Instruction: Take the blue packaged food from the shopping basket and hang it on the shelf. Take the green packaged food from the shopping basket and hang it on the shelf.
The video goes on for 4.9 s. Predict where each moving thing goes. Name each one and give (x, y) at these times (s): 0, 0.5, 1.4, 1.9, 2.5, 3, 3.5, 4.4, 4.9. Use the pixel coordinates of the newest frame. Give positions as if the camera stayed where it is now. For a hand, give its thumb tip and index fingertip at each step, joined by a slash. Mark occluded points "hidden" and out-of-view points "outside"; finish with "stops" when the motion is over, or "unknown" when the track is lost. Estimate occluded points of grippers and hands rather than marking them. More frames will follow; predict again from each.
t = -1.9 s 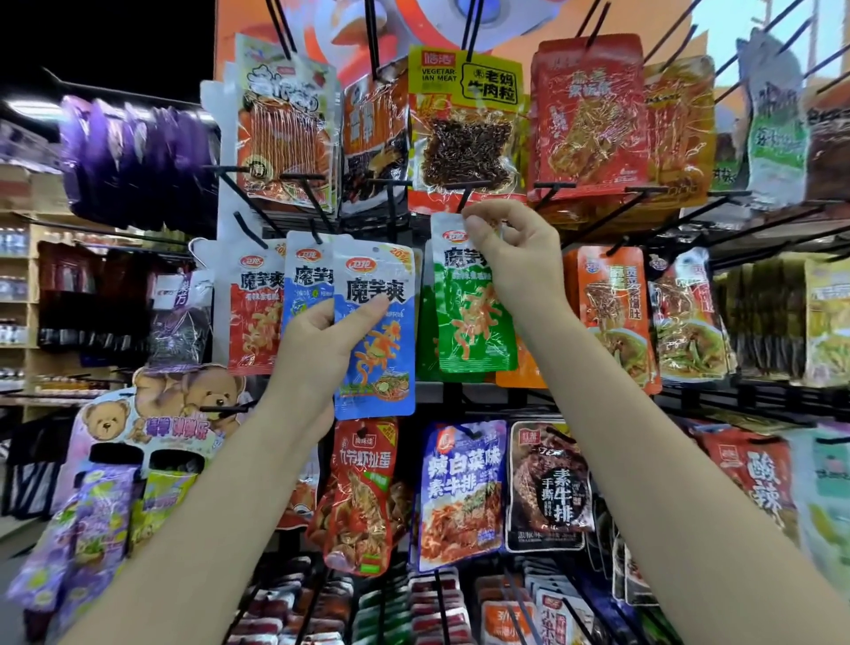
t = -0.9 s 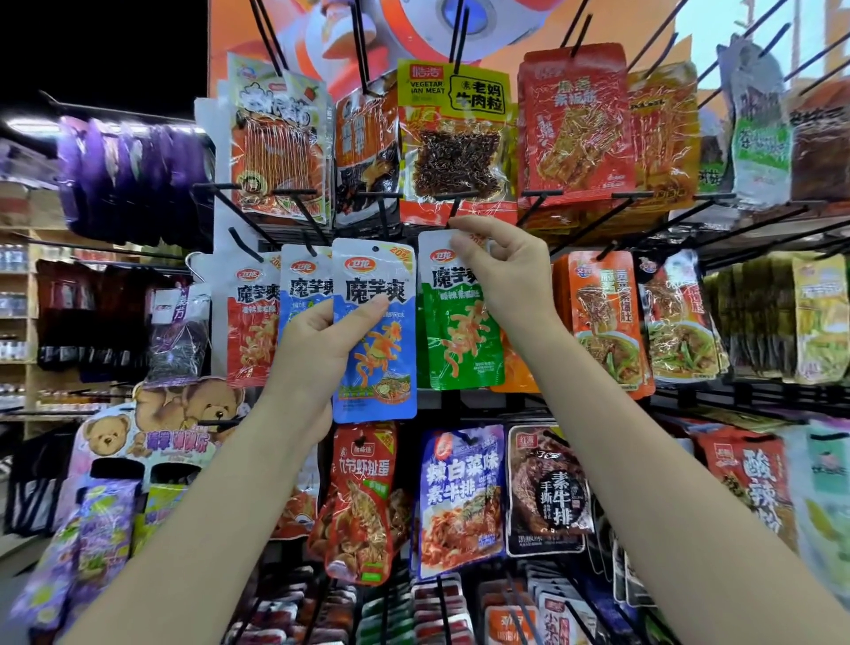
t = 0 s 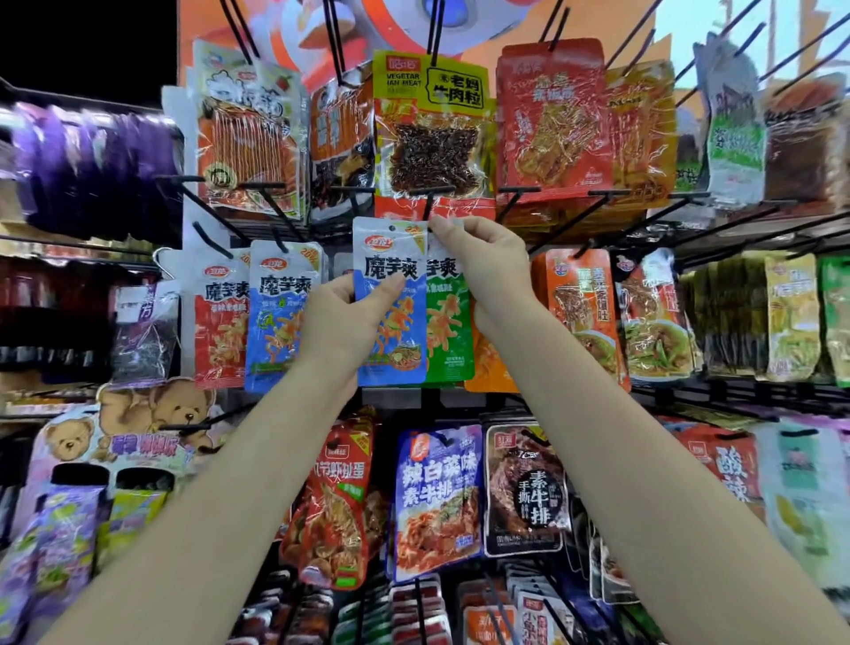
green konjac snack packet: (448, 306) (439, 320) (429, 315) (429, 315) (429, 315) (429, 315) hidden hidden hidden
blue konjac snack packet: (390, 302) (376, 309) (269, 302) (288, 317) (295, 317) hidden hidden hidden hidden
left hand: (403, 275)/(396, 306) (390, 279)/(385, 309) (257, 298)/(250, 308) (265, 316)/(249, 328) (265, 329)/(268, 277) outside/(648, 616) outside outside outside
right hand: (425, 223)/(431, 244) (426, 280)/(433, 245) (249, 220)/(269, 209) (274, 256)/(292, 242) (288, 315)/(305, 269) outside outside unknown

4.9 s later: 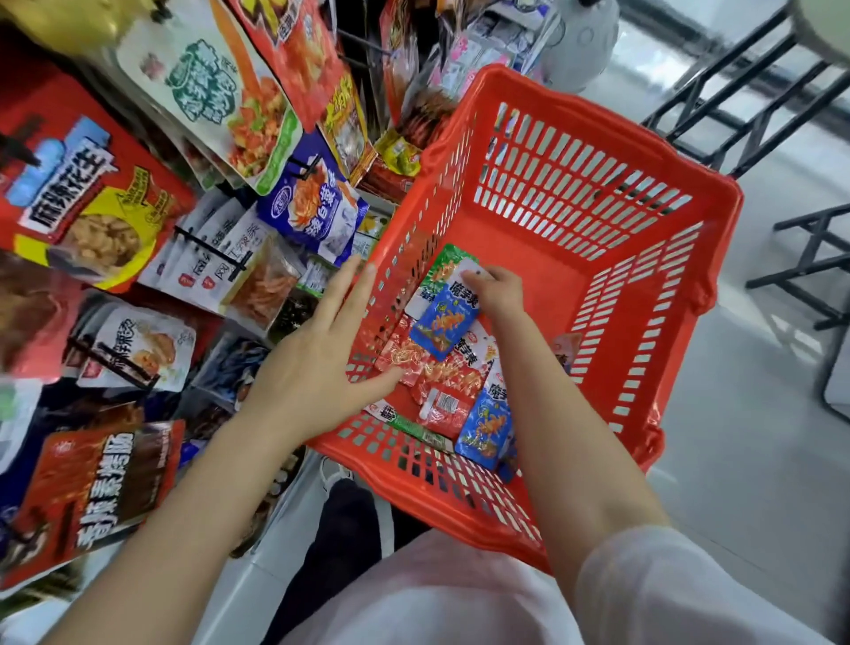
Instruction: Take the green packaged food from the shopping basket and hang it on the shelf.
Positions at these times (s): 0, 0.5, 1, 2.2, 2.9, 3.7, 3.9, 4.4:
blue konjac snack packet: (448, 317) (406, 354) (405, 347) (439, 379) (397, 364) hidden hidden hidden
green konjac snack packet: (412, 428) (412, 428) (412, 428) (412, 428) (407, 417) (401, 405) (400, 407) (418, 410)
green konjac snack packet: (441, 277) (419, 281) (422, 278) (413, 369) hidden hidden hidden hidden
left hand: (405, 367)/(369, 259) (397, 369)/(366, 264) (381, 385)/(342, 290) (393, 467)/(344, 303) (395, 457)/(346, 304) (391, 511)/(352, 314) stops
right hand: (461, 274)/(470, 277) (396, 307)/(412, 309) (411, 299)/(437, 293) (441, 359)/(488, 349) (409, 339)/(423, 347) (384, 422)/(404, 382) (378, 430)/(404, 381) (398, 396)/(411, 386)

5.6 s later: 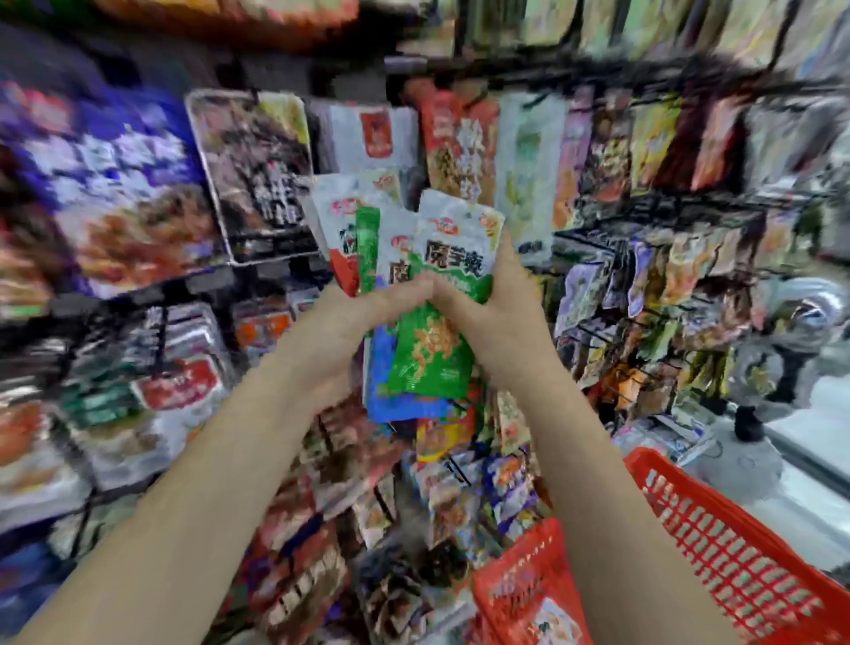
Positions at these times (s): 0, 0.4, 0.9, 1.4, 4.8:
blue konjac snack packet: (389, 326) outside hidden outside outside
green konjac snack packet: (441, 299) (5, 49) outside outside hidden
green konjac snack packet: (368, 250) outside hidden hidden outside
red konjac snack packet: (341, 233) outside hidden hidden hidden
left hand: (431, 298)/(433, 287) outside unknown
right hand: (417, 278)/(451, 236) outside outside outside outside

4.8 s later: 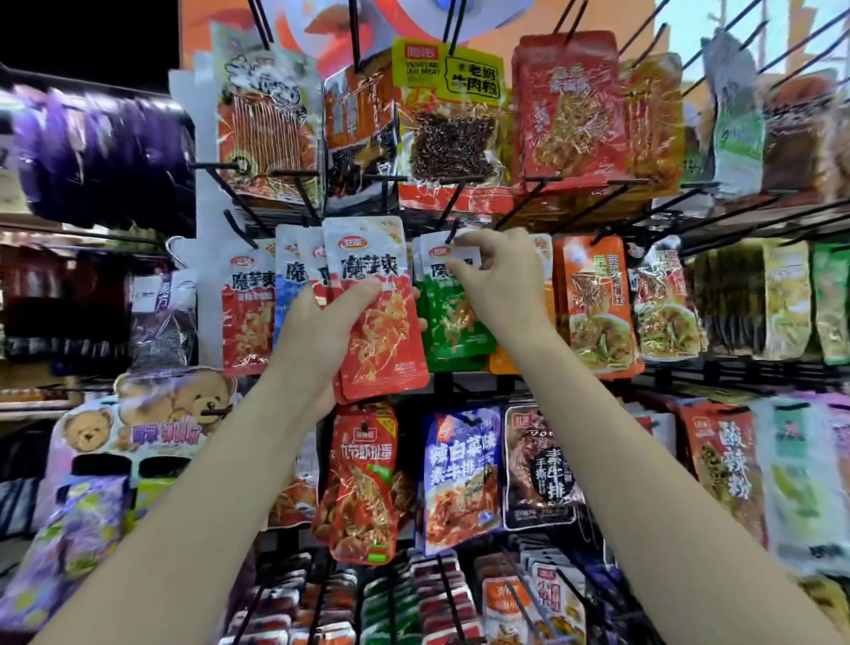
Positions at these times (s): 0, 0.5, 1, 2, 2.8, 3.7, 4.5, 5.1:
green konjac snack packet: (456, 299) (444, 298) (429, 296) stops
red konjac snack packet: hidden (414, 316) (252, 284) hidden hidden hidden hidden hidden
red konjac snack packet: hidden hidden (104, 335) (192, 305) (204, 295) (207, 294) (204, 300) (204, 300)
right hand: (451, 251)/(459, 238) (407, 261)/(429, 231) (222, 211)/(239, 194) (209, 237)/(249, 199) (227, 224)/(225, 210) (233, 219)/(230, 197) (297, 298)/(306, 262) (303, 318)/(308, 283)

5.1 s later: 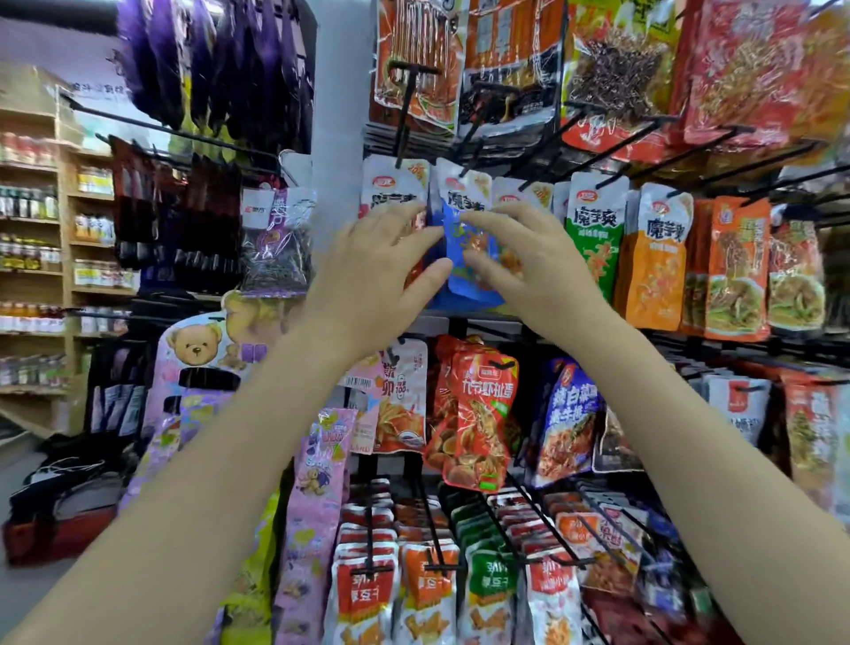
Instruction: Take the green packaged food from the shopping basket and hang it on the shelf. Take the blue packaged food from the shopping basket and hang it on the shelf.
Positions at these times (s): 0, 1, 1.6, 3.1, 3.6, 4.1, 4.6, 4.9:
left hand: (443, 258)/(431, 234) outside outside outside outside outside outside outside
right hand: (468, 250)/(466, 214) outside outside outside outside outside outside outside

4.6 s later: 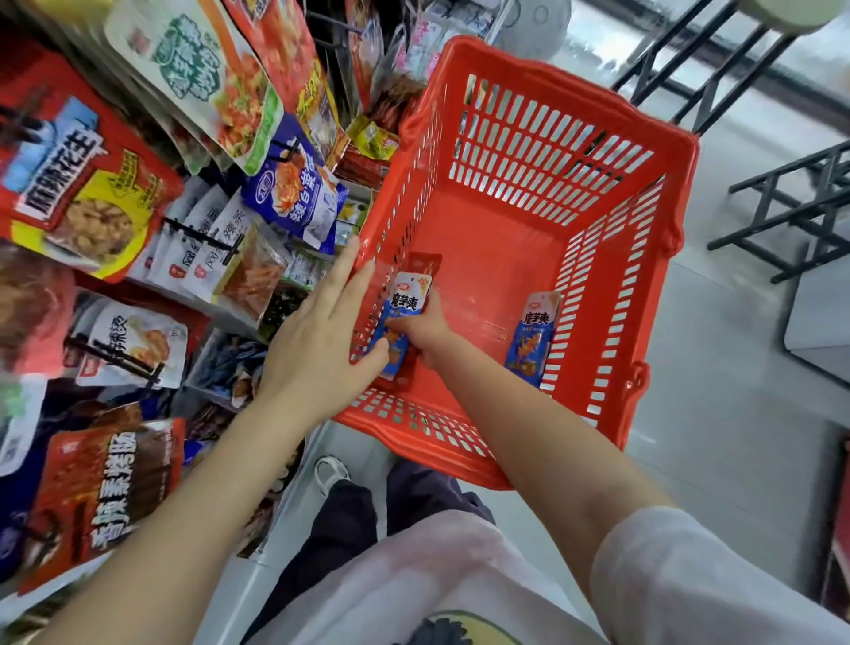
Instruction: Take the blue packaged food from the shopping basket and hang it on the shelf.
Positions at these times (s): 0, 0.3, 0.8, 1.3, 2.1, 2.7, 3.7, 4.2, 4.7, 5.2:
blue konjac snack packet: (398, 322) (423, 339) (423, 339) (423, 339) (423, 339) (423, 339) (376, 202) (326, 58) hidden hidden
blue konjac snack packet: (533, 339) (538, 331) (509, 330) (494, 326) (479, 331) (473, 272) (423, 285) outside hidden hidden
blue konjac snack packet: hidden hidden (480, 388) (480, 388) (460, 384) (467, 335) (411, 354) (461, 225) hidden hidden
red clear-edged snack packet: (420, 269) (441, 309) (441, 309) (441, 309) (441, 309) (441, 309) (441, 309) (441, 309) (441, 309) hidden
left hand: (386, 335)/(367, 255) (388, 336)/(364, 254) (387, 336)/(367, 254) (384, 335)/(369, 256) (382, 337)/(368, 261) (382, 333)/(370, 260) (387, 329)/(371, 259) (395, 87)/(478, 67) unknown
right hand: (387, 330)/(411, 298) (459, 325)/(496, 305) (479, 330)/(533, 320) (463, 333)/(530, 322) (466, 349)/(485, 343) (453, 285)/(487, 293) (414, 304)/(426, 281) (404, 34)/outside unknown

